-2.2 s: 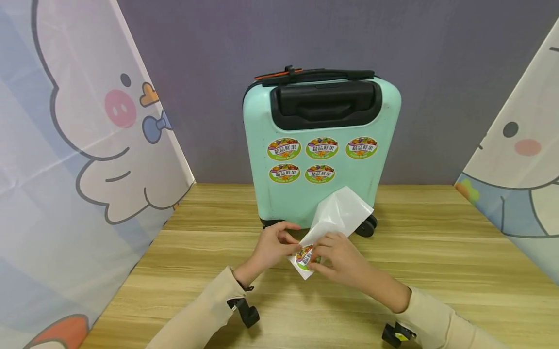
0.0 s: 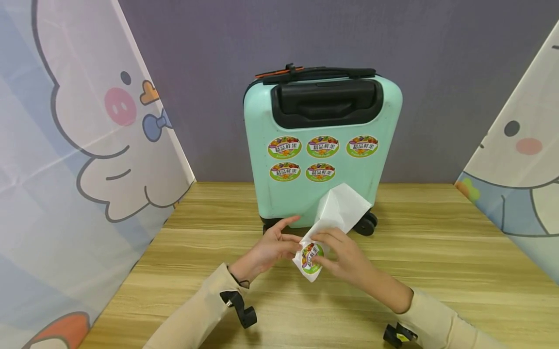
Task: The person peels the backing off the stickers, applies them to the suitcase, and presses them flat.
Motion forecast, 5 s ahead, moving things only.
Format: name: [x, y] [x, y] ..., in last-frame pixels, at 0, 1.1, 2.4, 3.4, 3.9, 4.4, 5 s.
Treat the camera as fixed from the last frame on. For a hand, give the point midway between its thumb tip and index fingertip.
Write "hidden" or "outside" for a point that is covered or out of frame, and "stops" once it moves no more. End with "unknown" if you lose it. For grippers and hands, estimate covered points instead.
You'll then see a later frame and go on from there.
oval fruit sticker: [312, 258] [314, 259] [316, 263] [315, 263] [318, 263] [324, 266] [326, 263]
right hand: [313, 255] [312, 252] [318, 255] [320, 259] [322, 261] [329, 264] [333, 259]

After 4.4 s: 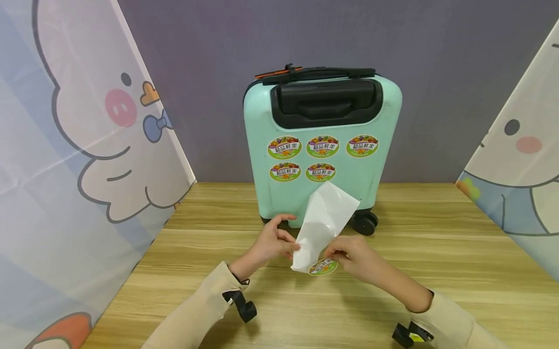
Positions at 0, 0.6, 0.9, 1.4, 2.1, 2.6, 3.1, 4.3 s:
white sticker backing sheet: [323, 223] [323, 228] [321, 231] [311, 241] [305, 254] [310, 261] stops
oval fruit sticker: [324, 266] [327, 263] [329, 260] [335, 254] [339, 242] [336, 235] [329, 234] [330, 228]
left hand: [298, 235] [297, 237] [296, 239] [286, 242] [281, 240] [287, 234] [307, 234] [318, 231]
right hand: [329, 264] [334, 259] [336, 255] [345, 249] [352, 236] [351, 233] [344, 234] [345, 228]

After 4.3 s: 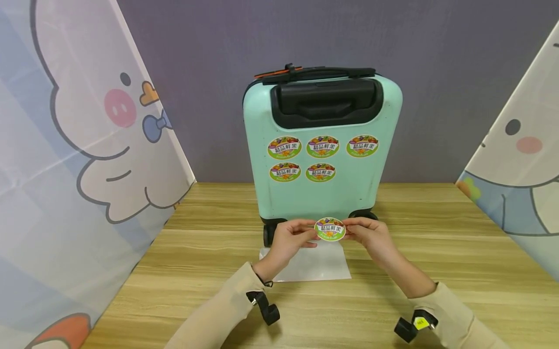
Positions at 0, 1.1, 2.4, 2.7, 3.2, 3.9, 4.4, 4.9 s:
oval fruit sticker: [330, 229] [338, 211] [348, 192] [351, 188] [354, 182] [357, 175] stops
left hand: [318, 231] [325, 212] [332, 199] [334, 197] [338, 193] [344, 191] stops
right hand: [345, 229] [359, 210] [378, 201] [382, 197] [384, 194] [381, 191] [379, 192] [376, 194]

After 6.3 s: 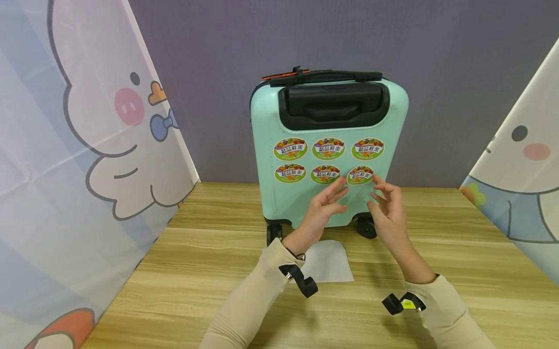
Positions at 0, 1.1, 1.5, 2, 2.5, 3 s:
right hand: [378, 196] [381, 187] [378, 179] [376, 173] [364, 172] unknown

